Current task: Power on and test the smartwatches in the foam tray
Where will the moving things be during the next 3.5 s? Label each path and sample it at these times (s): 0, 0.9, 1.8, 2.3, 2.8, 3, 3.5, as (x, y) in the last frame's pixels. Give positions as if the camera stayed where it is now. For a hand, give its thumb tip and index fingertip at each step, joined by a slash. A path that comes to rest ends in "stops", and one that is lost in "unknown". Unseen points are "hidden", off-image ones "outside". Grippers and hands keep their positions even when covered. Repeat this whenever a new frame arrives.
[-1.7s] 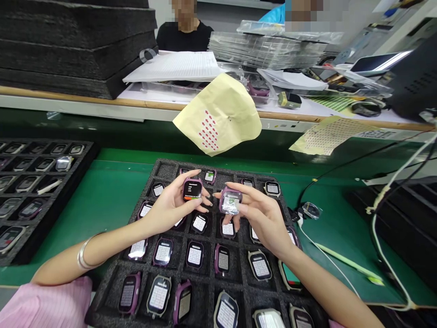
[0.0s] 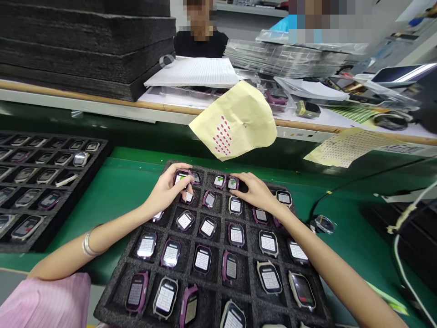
purple smartwatch: hidden hidden (257, 192) (269, 185) (245, 203) (247, 207) (243, 211)
purple smartwatch: (172, 192) (172, 192) (172, 192) (173, 192) (208, 189) (217, 194) (214, 206)
left hand: (192, 176)/(192, 168) (194, 183)/(193, 160) (172, 184)/(174, 178) (169, 195)/(172, 184) (193, 183)/(196, 174) (203, 197)/(209, 181) (206, 207)/(216, 183)
right hand: (232, 189)/(229, 176) (232, 190)/(229, 175) (255, 197)/(252, 187) (268, 188)/(265, 176) (242, 209)/(241, 186) (248, 201)/(241, 190) (251, 204)/(238, 194)

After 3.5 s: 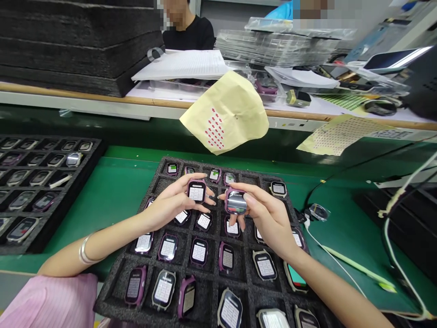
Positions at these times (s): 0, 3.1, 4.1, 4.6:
purple smartwatch: (236, 201) (247, 190) (236, 198) (236, 203)
purple smartwatch: (197, 192) (162, 178) (196, 192) (196, 195)
left hand: (199, 199)/(208, 176) (173, 196)/(176, 146) (206, 202)/(206, 170) (208, 207)/(210, 174)
right hand: (243, 194)/(230, 185) (245, 200)/(245, 171) (233, 208)/(231, 179) (239, 200)/(230, 185)

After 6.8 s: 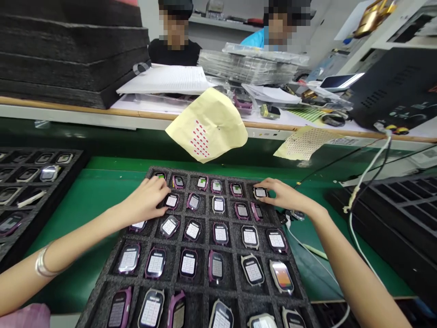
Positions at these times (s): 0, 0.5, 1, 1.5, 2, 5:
cream smartwatch: (261, 192) (264, 192) (245, 183) (224, 199) (223, 210) (237, 206)
purple smartwatch: (172, 200) (174, 201) (191, 195) (192, 205) (186, 203) hidden
left hand: (164, 204)/(168, 195) (177, 207)/(178, 195) (189, 204)/(192, 186) (188, 213)/(200, 185) (195, 200)/(200, 180) unknown
right hand: (260, 197)/(253, 186) (262, 196)/(258, 184) (240, 194)/(238, 170) (224, 204)/(219, 181) (227, 203)/(216, 190) (236, 217)/(235, 182)

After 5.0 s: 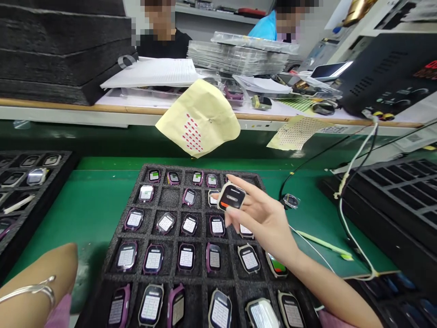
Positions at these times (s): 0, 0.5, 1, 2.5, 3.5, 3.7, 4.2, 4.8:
cream smartwatch: (232, 198) (221, 201) (218, 199) (221, 204) (231, 185) (246, 171) (247, 181) (249, 183)
purple smartwatch: hidden hidden (162, 194) (178, 204) (179, 204) (175, 200) (171, 190) (168, 188)
right hand: (231, 208)/(230, 174) (218, 199)/(212, 184) (219, 205)/(212, 181) (223, 200)/(213, 186) (229, 196)/(226, 168) (240, 181)/(240, 162) (244, 186)/(243, 173) (253, 191)/(251, 186)

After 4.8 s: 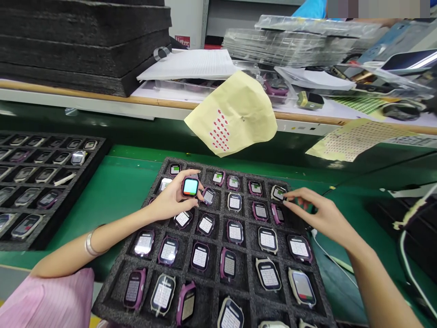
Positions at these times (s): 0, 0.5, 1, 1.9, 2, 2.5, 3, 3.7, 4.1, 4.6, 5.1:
purple smartwatch: (277, 213) (276, 213) (282, 215) (253, 210) (254, 209) (251, 216) (251, 219) (248, 225) (248, 224) (247, 224) (249, 221)
purple smartwatch: (209, 196) (209, 196) (210, 200) (215, 210) (214, 207) (214, 202) (208, 203) (205, 205) stops
left hand: (201, 199)/(200, 173) (191, 201)/(196, 187) (202, 201)/(210, 196) (218, 214)/(224, 205) (217, 210)/(221, 205) (206, 208)/(223, 193) (209, 200)/(219, 185) (206, 198)/(216, 192) (215, 215)/(218, 190) (208, 199)/(214, 185) (205, 205)/(217, 185)
right hand: (284, 203)/(281, 197) (278, 220)/(272, 205) (285, 222)/(281, 206) (256, 206)/(248, 190) (253, 204)/(247, 192) (256, 207)/(244, 196) (253, 212)/(243, 200) (255, 214)/(241, 204) (251, 216)/(241, 202) stops

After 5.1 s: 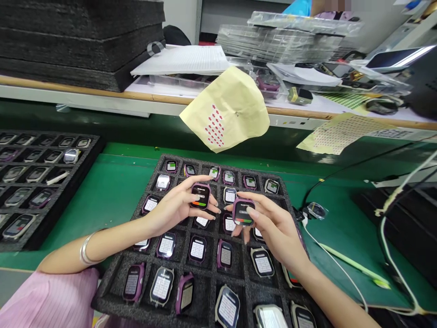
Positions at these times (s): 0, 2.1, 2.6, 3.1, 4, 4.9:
purple smartwatch: (244, 211) hidden (254, 192) (245, 201) (243, 206) (240, 207)
purple smartwatch: (200, 196) hidden hidden (209, 195) stops

